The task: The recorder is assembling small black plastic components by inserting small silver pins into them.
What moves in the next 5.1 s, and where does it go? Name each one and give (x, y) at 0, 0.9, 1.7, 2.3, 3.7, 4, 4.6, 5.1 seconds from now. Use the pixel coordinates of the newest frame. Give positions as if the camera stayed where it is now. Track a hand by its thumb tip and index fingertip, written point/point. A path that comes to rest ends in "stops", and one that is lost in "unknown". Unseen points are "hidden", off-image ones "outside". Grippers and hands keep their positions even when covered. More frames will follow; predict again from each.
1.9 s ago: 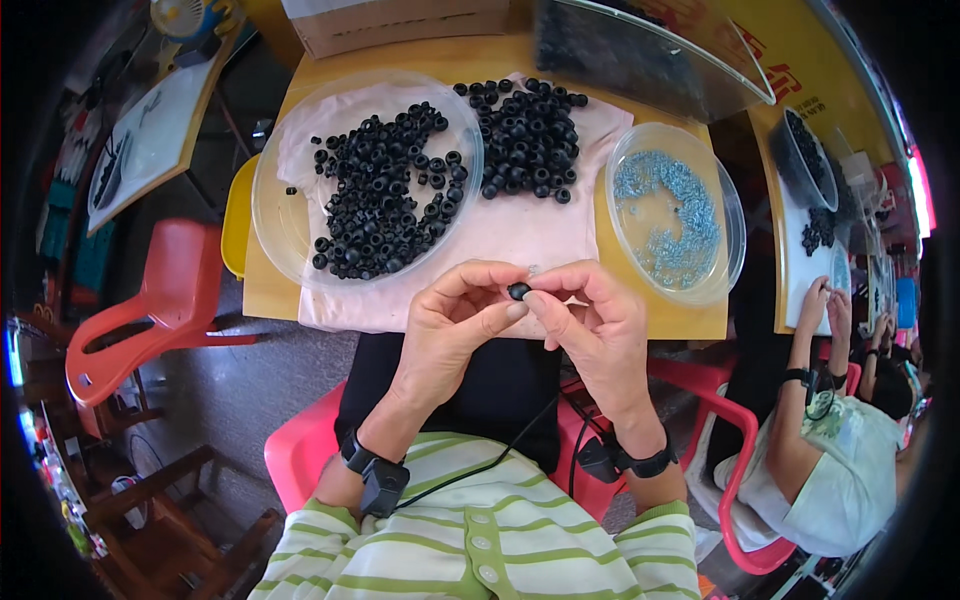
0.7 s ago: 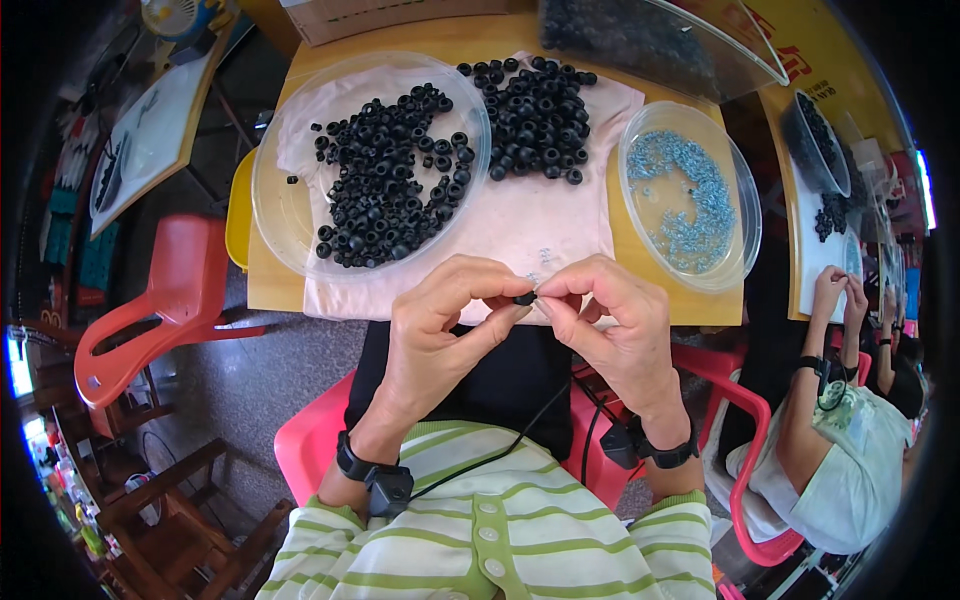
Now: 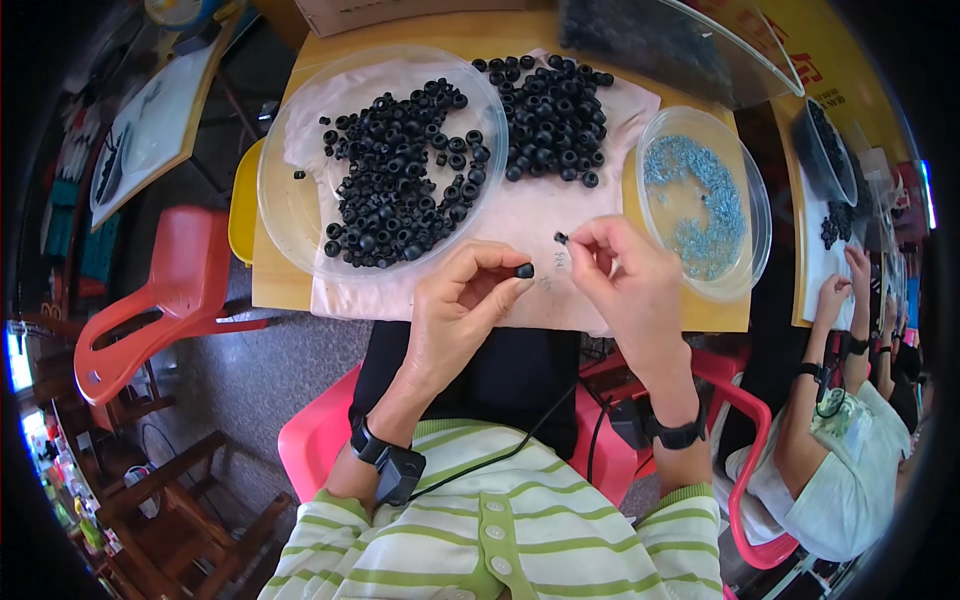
round black plastic shell: (525, 271) (523, 285) (537, 308) (532, 287) (579, 329) (580, 334) (574, 294) hidden
small black plastic plunger: (561, 238) (558, 223) (558, 223) hidden (600, 329) (590, 324) hidden hidden
left hand: (521, 287)/(521, 261) (512, 294)/(520, 273) (524, 318)/(534, 293) (518, 294)/(525, 274) (559, 338)/(574, 318) (559, 338)/(573, 317) (554, 300)/(561, 284) (409, 183)/(406, 156)
right hand: (581, 254)/(586, 243) (566, 271)/(570, 260) (563, 323)/(559, 303) (562, 235)/(562, 224) (606, 336)/(603, 311) (589, 360)/(605, 327) (580, 309)/(583, 284) (725, 13)/(736, 20)

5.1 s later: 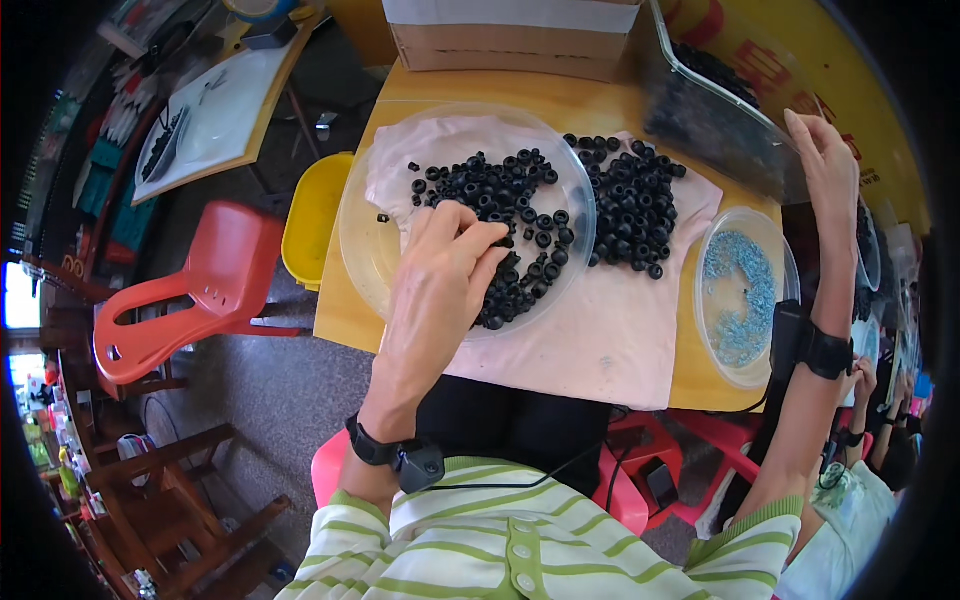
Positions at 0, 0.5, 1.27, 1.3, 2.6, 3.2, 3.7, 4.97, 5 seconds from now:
round black plastic shell: hidden (516, 253) (591, 355) (592, 355) (597, 346) (591, 341) (590, 341) (622, 388) (621, 387)
small black plastic plunger: hidden hidden hidden hidden (609, 353) (616, 347) (621, 317) stops
left hand: (497, 253)/(498, 227) (513, 268)/(511, 245) (584, 366)/(588, 345) (584, 364)/(590, 345) (587, 356)/(593, 335) (584, 353)/(587, 333) (589, 353)/(588, 331) (614, 401)/(621, 375) (613, 400)/(620, 374)
right hand: (789, 116)/(796, 118) (620, 373)/(629, 357) (619, 369)/(624, 356) (617, 368)/(623, 356) (614, 351)/(621, 346) (615, 349)/(627, 344) (615, 358)/(623, 345) (648, 387)/(639, 384) (649, 385)/(638, 382)

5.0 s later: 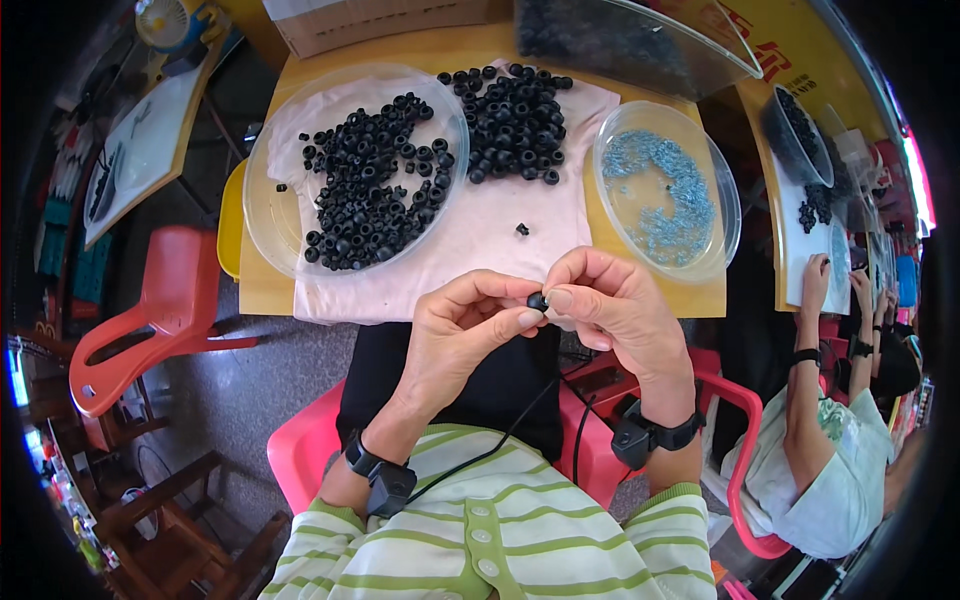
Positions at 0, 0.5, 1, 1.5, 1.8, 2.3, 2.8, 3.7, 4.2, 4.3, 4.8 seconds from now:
round black plastic shell: (535, 301) (519, 281) (514, 273) (531, 294) (537, 300) (544, 303) (545, 303) (507, 265) (504, 270) (506, 270) (539, 279)
small black plastic plunger: (522, 229) (522, 229) (537, 231) (543, 282) (548, 288) (553, 291) (555, 290) (564, 261) (563, 262) (562, 262) (563, 273)
left hand: (529, 317)/(532, 289) (511, 290)/(513, 272) (501, 281)/(509, 264) (516, 305)/(525, 280) (524, 313)/(526, 289) (529, 312)/(533, 295) (531, 311)/(538, 295) (497, 266)/(502, 259) (494, 274)/(499, 264) (495, 277)/(502, 265) (527, 288)/(531, 271)
right hand: (559, 288)/(550, 290) (546, 241)/(554, 241) (545, 243)/(544, 226) (561, 285)/(546, 272) (563, 292)/(551, 282) (565, 299)/(560, 284) (570, 295)/(559, 281) (581, 266)/(588, 253) (567, 276)/(571, 260) (570, 275)/(571, 259) (576, 280)/(574, 255)

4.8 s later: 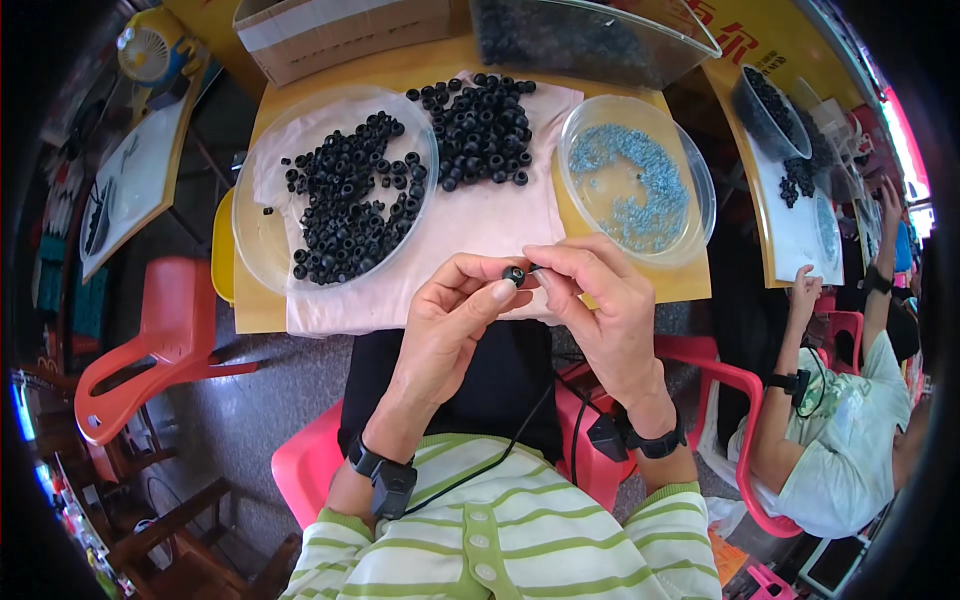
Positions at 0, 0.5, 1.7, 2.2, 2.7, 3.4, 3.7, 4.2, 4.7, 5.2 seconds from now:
round black plastic shell: (513, 276) (523, 288) (521, 293) (516, 294) (537, 306) hidden hidden hidden hidden hidden
small black plastic plunger: (534, 267) (547, 275) (525, 282) (523, 284) hidden hidden hidden hidden hidden hidden
round black plastic shell: hidden hidden hidden hidden hidden hidden hidden hidden (285, 240) (500, 285)
left hand: (501, 285)/(505, 269) (509, 295)/(516, 279) (503, 302)/(507, 291) (504, 307)/(506, 290) (524, 312)/(529, 298) (286, 258)/(284, 240) (298, 276)/(295, 250) (306, 271)/(299, 253) (290, 249)/(284, 231) (496, 301)/(510, 273)
right hand: (549, 273)/(543, 249) (558, 279)/(552, 262) (534, 309)/(528, 271) (537, 293)/(536, 275) (544, 320)/(546, 294) outside (662, 29)/(663, 28) (632, 204)/(637, 200) (633, 208)/(633, 197) (616, 201)/(616, 192)

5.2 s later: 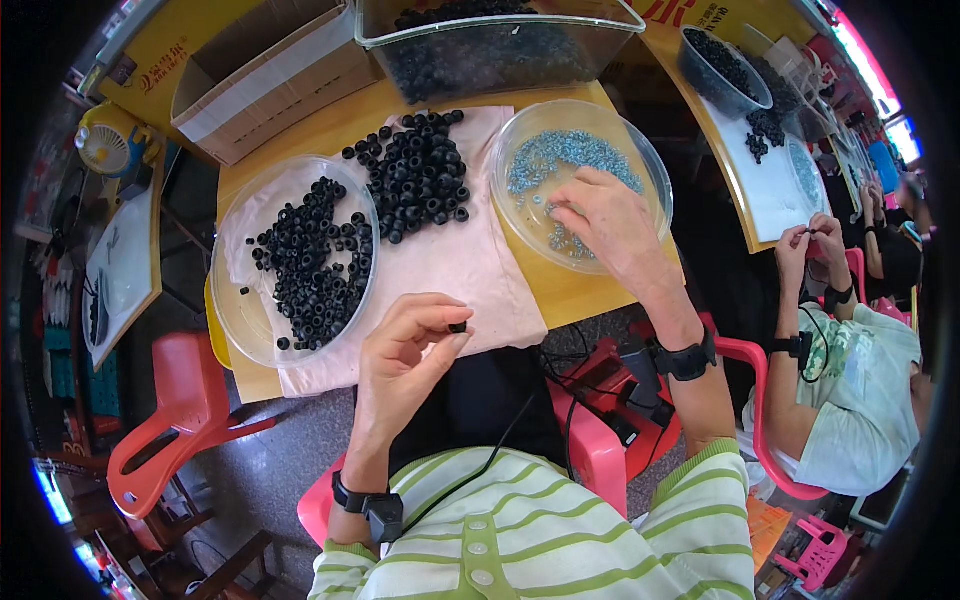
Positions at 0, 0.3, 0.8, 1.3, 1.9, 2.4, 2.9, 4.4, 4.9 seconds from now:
round black plastic shell: (458, 325) (478, 317) (450, 308) (447, 298) (448, 305) (449, 310) (448, 313) (409, 329) (403, 354)
small silver spring pin: hidden hidden (462, 279) (461, 287) (454, 286) (465, 302) (483, 295) hidden (405, 353)
left hand: (458, 340)/(464, 313) (479, 332)/(483, 306) (452, 321)/(450, 298) (457, 305)/(454, 281) (455, 296)/(447, 286) (460, 314)/(458, 295) (446, 325)/(444, 295) (396, 339)/(405, 312) (388, 365)/(399, 341)
right hand: (565, 212)/(564, 202) (552, 206)/(556, 200) (484, 283)/(478, 270) (480, 292)/(472, 273) (487, 293)/(477, 275) (478, 307)/(476, 297) (496, 301)/(490, 291) (434, 336)/(403, 314) (359, 264)/(353, 257)

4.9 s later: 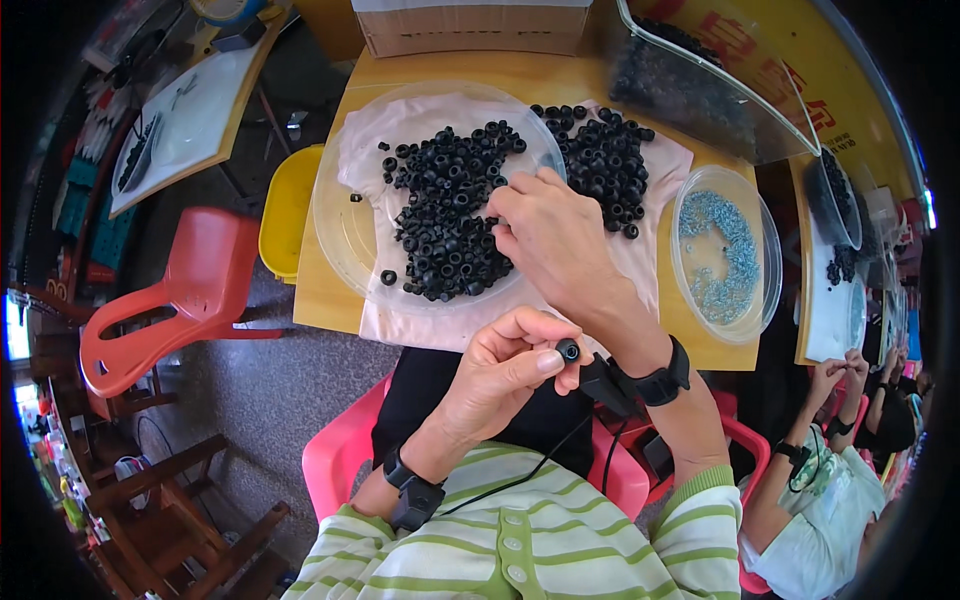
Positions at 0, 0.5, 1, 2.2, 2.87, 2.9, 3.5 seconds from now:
round black plastic shell: (567, 351) (560, 337) (615, 329) (620, 343) stops
small silver spring pin: (570, 351) (563, 337) (619, 330) hidden hidden hidden hidden
small black plastic plunger: hidden (549, 243) (639, 331) (639, 342) (651, 333) (650, 333) (641, 335)
left hand: (547, 357)/(565, 335) (544, 346)/(557, 318) (602, 340)/(609, 314) (613, 355)/(610, 329) (612, 350)/(617, 330) stops
right hand: (507, 227)/(505, 218) (564, 256)/(567, 240) (645, 340)/(654, 328) (645, 355)/(648, 326) (659, 342)/(660, 327) (657, 342)/(659, 327) (648, 349)/(658, 329)

